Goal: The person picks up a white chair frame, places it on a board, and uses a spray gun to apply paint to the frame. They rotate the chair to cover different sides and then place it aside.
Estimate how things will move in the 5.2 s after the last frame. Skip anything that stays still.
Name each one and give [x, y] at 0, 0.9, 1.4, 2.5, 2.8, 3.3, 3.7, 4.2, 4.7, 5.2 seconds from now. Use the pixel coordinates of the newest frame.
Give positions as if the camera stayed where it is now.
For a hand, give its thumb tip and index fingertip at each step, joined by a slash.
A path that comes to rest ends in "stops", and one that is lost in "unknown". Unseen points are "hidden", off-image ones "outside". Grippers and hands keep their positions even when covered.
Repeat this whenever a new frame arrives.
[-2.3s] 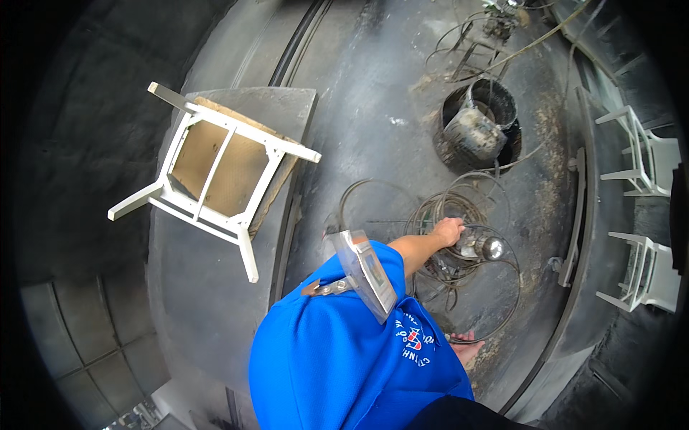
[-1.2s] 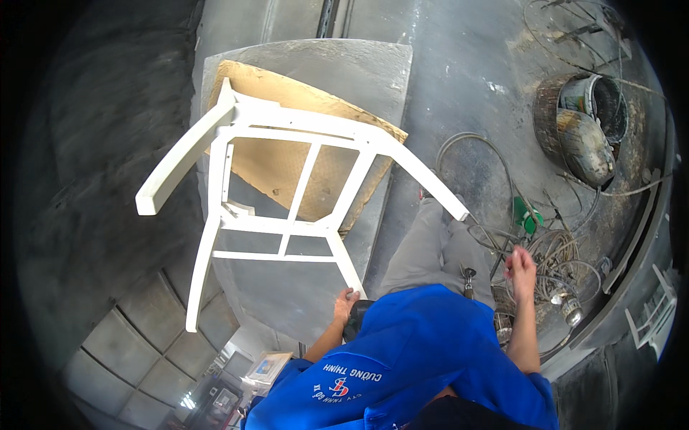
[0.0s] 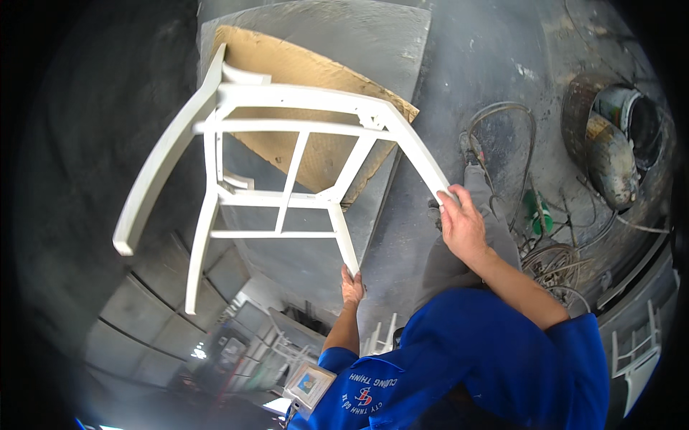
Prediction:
white chair frame with cane back: [282, 156] [232, 213] [206, 234] [200, 322] [232, 303] [240, 306] [242, 300] [266, 303] [286, 303] [287, 303]
left hand: [359, 273]/[342, 265] [388, 247]/[369, 245] [267, 234]/[274, 226] [202, 369]/[198, 368] [246, 361]/[248, 361] [246, 401]/[249, 408] [209, 406]/[214, 406] [248, 409]/[247, 414] [258, 406]/[259, 409] [256, 407]/[258, 413]
right hand: [442, 210]/[440, 194] [179, 273]/[155, 188] [385, 355]/[383, 290] [307, 270]/[298, 252] [304, 267]/[296, 251] [365, 217]/[370, 203] [376, 184]/[380, 170] [380, 176]/[384, 164] [338, 221]/[342, 208] [230, 277]/[218, 269]

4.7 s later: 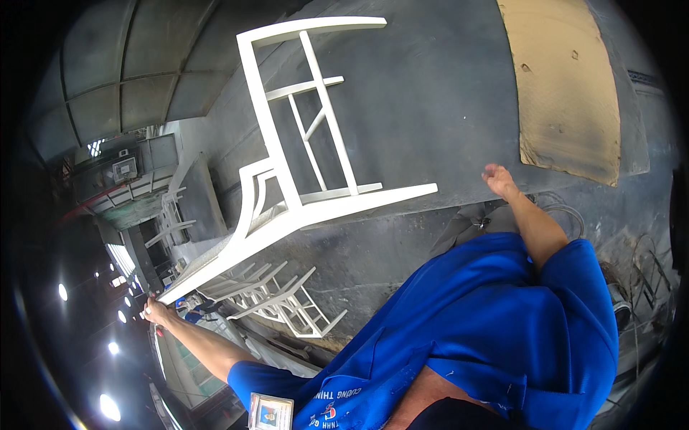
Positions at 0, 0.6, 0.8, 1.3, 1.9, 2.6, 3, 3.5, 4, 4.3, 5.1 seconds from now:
white chair frame with cane back: [285, 177] [295, 180] [297, 184] [295, 191] [287, 192] [289, 182] [294, 176] [304, 148] [326, 104] [327, 110] [312, 118]
brown cardboard sheet: [565, 88] [565, 88] [565, 88] [565, 88] [565, 88] [565, 88] [565, 88] [565, 88] [565, 88] [552, 127] [541, 62]
left hand: [149, 294]/[146, 298] [148, 298]/[145, 305] [150, 302]/[146, 308] [153, 306]/[150, 310] [148, 305]/[146, 313] [143, 305]/[141, 310] [142, 303]/[140, 309] [123, 347]/[118, 333] [98, 327]/[112, 285] [77, 329]/[110, 294] [63, 300]/[87, 238]
right hand: [482, 176]/[487, 169] [326, 91]/[316, 64] [315, 58]/[306, 40] [322, 72]/[309, 53] [306, 69]/[311, 46] [312, 73]/[312, 53] [400, 173]/[391, 154] [526, 191]/[532, 194] [515, 167]/[513, 171] [514, 150]/[509, 157] [529, 148]/[527, 156]

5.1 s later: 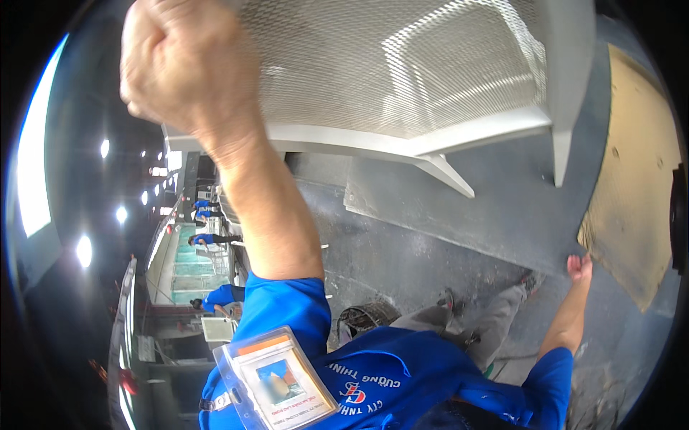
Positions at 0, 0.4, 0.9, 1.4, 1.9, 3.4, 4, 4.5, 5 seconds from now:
white chair frame with cane back: [441, 91] [430, 85] [433, 81] [487, 56] [463, 18] stops
brown cardboard sheet: [635, 177] [639, 195] [641, 181] [635, 255] [537, 375] [301, 183] [266, 184] [257, 194] [256, 186]
right hand: [588, 251]/[581, 258] [590, 236]/[579, 240] [596, 243]/[591, 238] [569, 366]/[567, 362] outside/[460, 429] [255, 242]/[243, 223] [231, 192]/[228, 188] [249, 189]/[249, 186] [253, 189]/[252, 182]

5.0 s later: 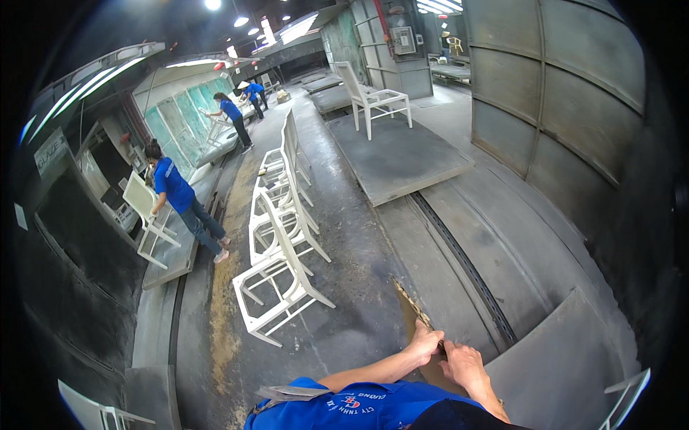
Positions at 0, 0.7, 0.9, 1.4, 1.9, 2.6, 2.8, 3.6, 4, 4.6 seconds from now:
brown cardboard sheet: [431, 339] [382, 213] [381, 195] [373, 163] [386, 177] [391, 168] [409, 171] [409, 171] hidden hidden
left hand: [443, 334]/[423, 319] [379, 211]/[368, 196] [371, 186]/[360, 172] [355, 168]/[346, 163] [359, 202]/[354, 201] [353, 187]/[348, 189] [374, 219]/[373, 218] [392, 226]/[396, 227] [422, 254]/[426, 255] [403, 295]/[408, 301]
right hand: [442, 365]/[449, 350] [370, 255]/[372, 242] [375, 244]/[378, 235] [411, 207]/[412, 201] [408, 208]/[414, 201] [390, 200]/[399, 200] [390, 199]/[398, 198] [360, 304]/[358, 310] [356, 305]/[355, 309] [353, 314]/[351, 316]

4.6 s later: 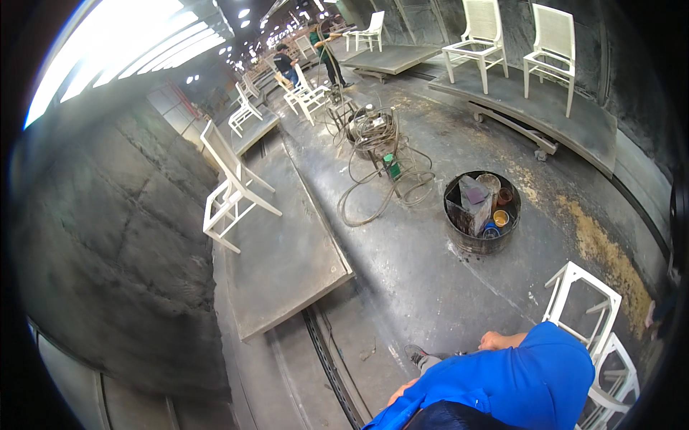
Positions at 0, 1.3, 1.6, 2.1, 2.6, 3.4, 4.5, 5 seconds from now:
spray gun with hose: hidden hidden hidden hidden hidden [372, 157] [361, 128] [352, 157]
left hand: [423, 379]/[419, 376] [386, 275]/[385, 277] [388, 259]/[387, 261] [353, 241]/[353, 245] [361, 221]/[362, 222] [376, 156]/[374, 155] [370, 132]/[368, 134] [354, 163]/[353, 163]
right hand: [477, 347]/[481, 346] [451, 259]/[455, 259] [442, 238]/[446, 239] [429, 235]/[430, 234] [411, 201]/[419, 203] [403, 151]/[417, 157] [389, 122]/[384, 118] [350, 152]/[343, 158]

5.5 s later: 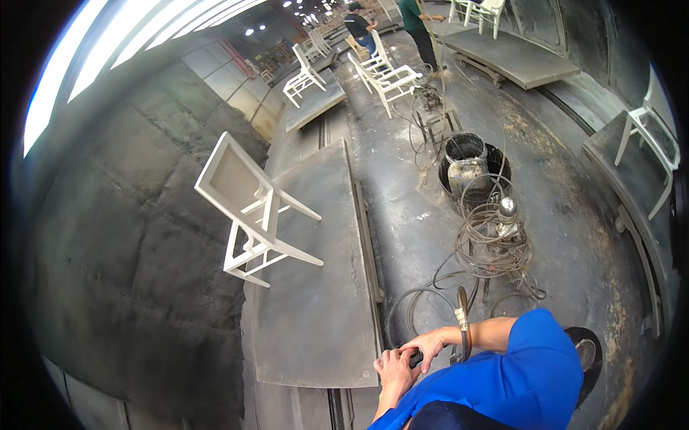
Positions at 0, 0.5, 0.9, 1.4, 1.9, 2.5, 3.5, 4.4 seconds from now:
spray gun with hose: [411, 358] [393, 371] [369, 367] [410, 339] [387, 380] [336, 423] [168, 416] outside
left hand: [419, 366]/[412, 356] [416, 401]/[417, 391] [450, 391]/[449, 379] [457, 398]/[451, 391] [440, 411]/[429, 406] outside outside outside
right hand: [426, 374]/[399, 356] [408, 382]/[388, 372] [394, 378]/[362, 360] [427, 353]/[404, 332] [387, 390]/[375, 376] outside/[316, 407] [147, 426]/[150, 397] outside/[171, 411]

